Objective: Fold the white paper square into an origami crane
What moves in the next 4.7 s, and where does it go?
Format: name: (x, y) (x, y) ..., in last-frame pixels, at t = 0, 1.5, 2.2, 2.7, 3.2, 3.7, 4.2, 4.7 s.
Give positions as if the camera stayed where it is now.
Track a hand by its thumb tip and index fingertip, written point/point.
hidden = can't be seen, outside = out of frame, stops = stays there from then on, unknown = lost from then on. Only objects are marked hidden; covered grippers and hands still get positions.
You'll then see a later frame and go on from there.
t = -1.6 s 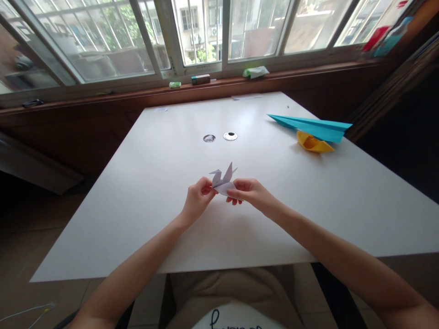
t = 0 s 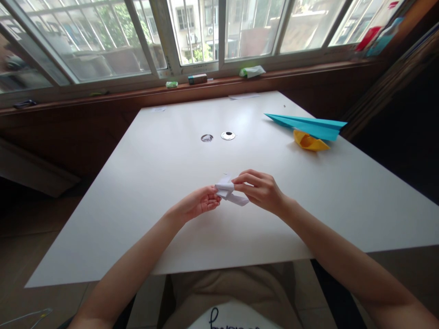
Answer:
white paper origami crane: (227, 189) (226, 190) (224, 189) (221, 181) (223, 179) (224, 181) (223, 176) (222, 177)
left hand: (217, 191)/(220, 190) (218, 186)/(221, 191) (218, 188)/(217, 192) (214, 180)/(215, 185) (211, 185)/(216, 182) (211, 190)/(216, 185) (214, 181)/(217, 180) (213, 180)/(218, 183)
right hand: (240, 185)/(235, 193) (241, 185)/(234, 192) (242, 183)/(234, 192) (236, 184)/(231, 190) (230, 189)/(228, 183) (230, 191)/(235, 190) (238, 180)/(235, 183) (240, 180)/(236, 184)

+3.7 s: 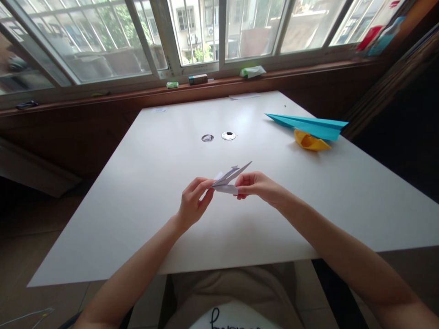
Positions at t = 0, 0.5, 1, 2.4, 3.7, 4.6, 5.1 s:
left hand: (213, 190)/(218, 185) (216, 181)/(219, 180) (215, 180)/(220, 183) (216, 186)/(219, 186) (217, 181)/(217, 186) (216, 188)/(217, 184) (215, 180)/(216, 185)
right hand: (233, 191)/(237, 190) (240, 181)/(237, 183) (242, 180)/(238, 185) (245, 185)/(237, 187) (244, 180)/(238, 180) (236, 174)/(241, 185) (239, 177)/(241, 185)

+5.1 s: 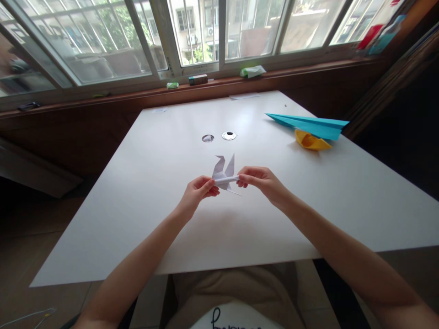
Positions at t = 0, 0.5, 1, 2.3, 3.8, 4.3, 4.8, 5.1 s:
white paper origami crane: (224, 176) (227, 187) (227, 188) (230, 183) (229, 185) (226, 191) (226, 192) (223, 193)
left hand: (215, 180)/(215, 185) (217, 183)/(218, 189) (217, 183)/(219, 191) (226, 196)/(219, 177) (226, 195)/(224, 190) (224, 197)/(229, 194) (215, 190)/(219, 188) (209, 186)/(216, 186)
right hand: (238, 177)/(240, 185) (238, 187)/(243, 194) (240, 188)/(247, 195) (232, 194)/(231, 185) (231, 194)/(231, 196) (242, 180)/(237, 171) (242, 175)/(238, 182) (233, 183)/(242, 194)

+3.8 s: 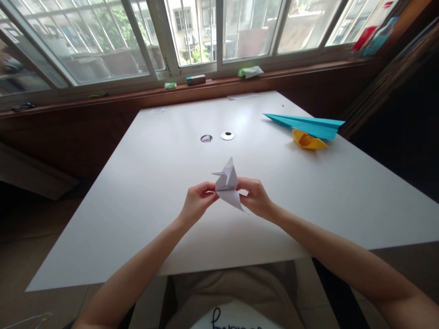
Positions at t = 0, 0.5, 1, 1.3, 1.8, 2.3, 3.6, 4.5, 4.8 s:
white paper origami crane: (228, 186) (225, 191) (225, 192) (222, 193) (229, 203) (228, 199) (219, 186) (224, 199) (227, 200)
left hand: (225, 195)/(222, 191) (223, 198)/(228, 194) (214, 190)/(218, 188) (208, 186)/(215, 187) (213, 202)/(220, 196) (211, 194)/(222, 187) (215, 187)/(216, 180) (209, 190)/(217, 185) (210, 193)/(219, 187)
right hand: (230, 194)/(230, 196) (241, 180)/(235, 171) (241, 175)/(237, 182) (232, 183)/(240, 194) (238, 191)/(253, 195) (239, 189)/(255, 194) (236, 183)/(239, 187) (237, 182)/(245, 189) (238, 182)/(248, 186)

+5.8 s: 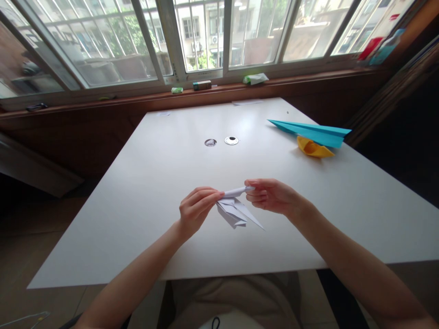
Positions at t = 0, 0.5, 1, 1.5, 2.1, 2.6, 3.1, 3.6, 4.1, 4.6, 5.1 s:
white paper origami crane: (233, 206) (228, 198) (220, 190) (221, 191) (220, 191) (230, 203) (234, 205) stops
left hand: (216, 200)/(226, 194) (212, 194)/(219, 189) (212, 190)/(212, 185) (214, 191)/(216, 190) (214, 191)/(215, 186) (214, 198)/(222, 193) (217, 203)/(226, 197) stops
right hand: (247, 183)/(259, 188) (256, 170)/(270, 180) (247, 186)/(249, 176) (245, 185)/(249, 180) (247, 187)/(250, 184) (245, 181)/(244, 182) (242, 184)/(244, 189) stops

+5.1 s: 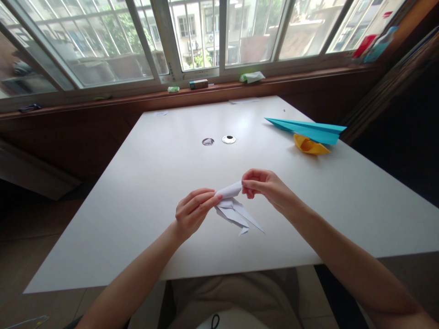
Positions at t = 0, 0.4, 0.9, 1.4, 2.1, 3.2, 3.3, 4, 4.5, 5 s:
white paper origami crane: (231, 205) (231, 204) (228, 202) (229, 202) (229, 201) (229, 203) (229, 203) (227, 203) (212, 179) (231, 190)
left hand: (214, 202)/(222, 197) (213, 201)/(221, 196) (212, 198)/(219, 194) (213, 200)/(219, 194) (212, 198)/(221, 193) (213, 199)/(221, 194) (213, 199)/(221, 194) (210, 196)/(219, 192) (212, 188)/(210, 182) (221, 194)/(225, 184)
right hand: (241, 182)/(243, 184) (241, 182)/(243, 184) (245, 181)/(242, 181) (243, 178)/(242, 182) (245, 181)/(243, 184) (240, 183)/(240, 189) (239, 183)/(242, 192) (245, 192)/(262, 196) (255, 172)/(256, 182) (240, 185)/(238, 185)

